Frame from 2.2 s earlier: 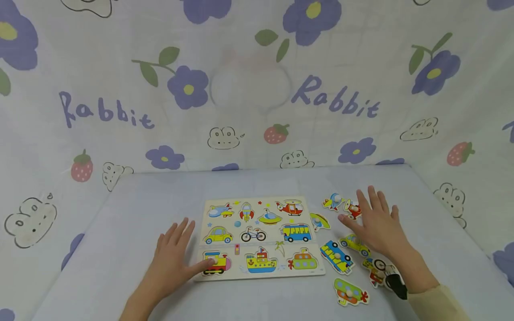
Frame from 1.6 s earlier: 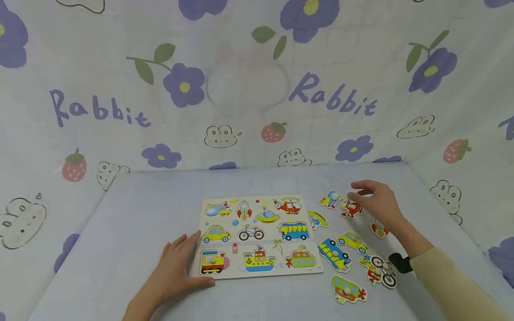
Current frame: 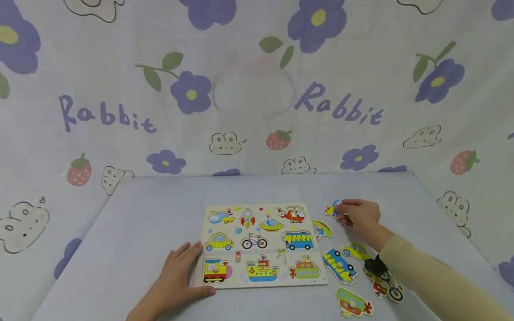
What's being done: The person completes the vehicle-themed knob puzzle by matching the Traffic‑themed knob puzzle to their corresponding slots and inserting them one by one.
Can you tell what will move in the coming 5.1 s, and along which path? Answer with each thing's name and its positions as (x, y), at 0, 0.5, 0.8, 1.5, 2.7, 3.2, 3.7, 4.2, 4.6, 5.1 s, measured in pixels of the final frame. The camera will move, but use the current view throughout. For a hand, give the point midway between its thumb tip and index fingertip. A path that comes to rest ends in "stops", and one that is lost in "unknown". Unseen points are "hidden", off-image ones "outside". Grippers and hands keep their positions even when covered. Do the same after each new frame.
blue and yellow airplane puzzle piece: (334, 209) (334, 209) (335, 209) (335, 205) (265, 213) (236, 219) (228, 218) (222, 219) stops
right hand: (337, 199) (336, 200) (336, 200) (337, 197) (270, 203) (245, 207) (236, 206) (230, 210) (228, 209) (226, 208)

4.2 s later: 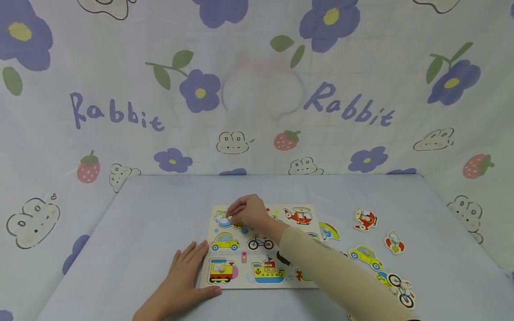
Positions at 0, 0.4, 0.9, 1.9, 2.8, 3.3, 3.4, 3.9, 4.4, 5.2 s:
right hand: (236, 210) (234, 209) (232, 208) (233, 206) (268, 182) (310, 184) (322, 187) (362, 199) (390, 210) (396, 222)

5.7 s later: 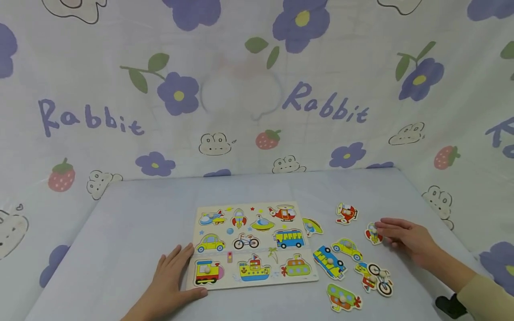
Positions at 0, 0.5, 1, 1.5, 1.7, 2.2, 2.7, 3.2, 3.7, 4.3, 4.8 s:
red-finned rocket puzzle piece: (373, 234) (373, 233) (373, 233) (373, 233) (373, 233) (372, 232) (369, 231) (364, 229) (344, 217) (306, 209) (283, 210)
right hand: (371, 217) (368, 220) (367, 221) (367, 222) (368, 222) (365, 221) (363, 220) (359, 216) (341, 205) (306, 199) (285, 199)

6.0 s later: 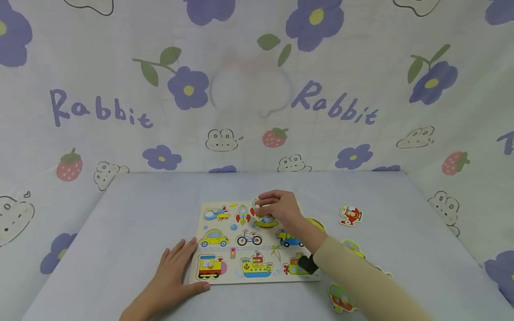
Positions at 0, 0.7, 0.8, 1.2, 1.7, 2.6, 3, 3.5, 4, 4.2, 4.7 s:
red-finned rocket puzzle piece: (258, 210) (244, 218) stops
right hand: (262, 200) (250, 206) (252, 207) (250, 209) (249, 206) (249, 205) (249, 206) (249, 205) (249, 205) (250, 204) (272, 195)

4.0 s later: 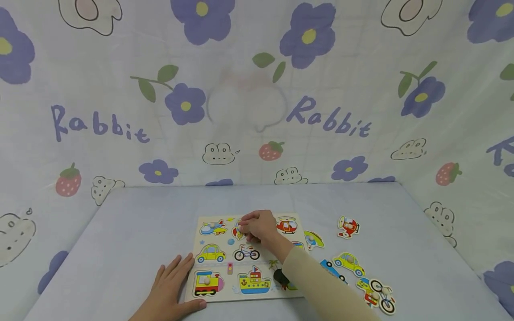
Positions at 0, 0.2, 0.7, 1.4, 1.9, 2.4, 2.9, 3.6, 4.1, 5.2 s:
right hand: (247, 217) (247, 216) (269, 207) (313, 218) (311, 222) (311, 227) stops

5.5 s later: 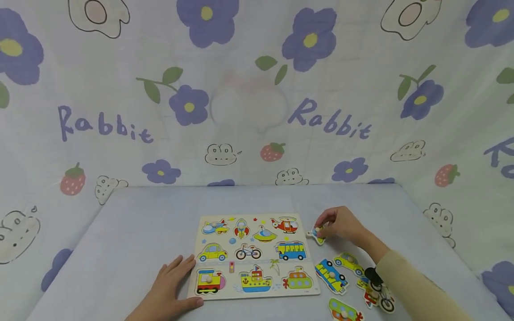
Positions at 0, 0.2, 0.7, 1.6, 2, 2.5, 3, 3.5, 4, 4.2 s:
yellow and blue UFO puzzle piece: (317, 235) (314, 225) (296, 219) (268, 232) (266, 231) (264, 235) stops
right hand: (314, 223) (313, 217) (300, 212) (273, 222) (271, 220) (270, 225) stops

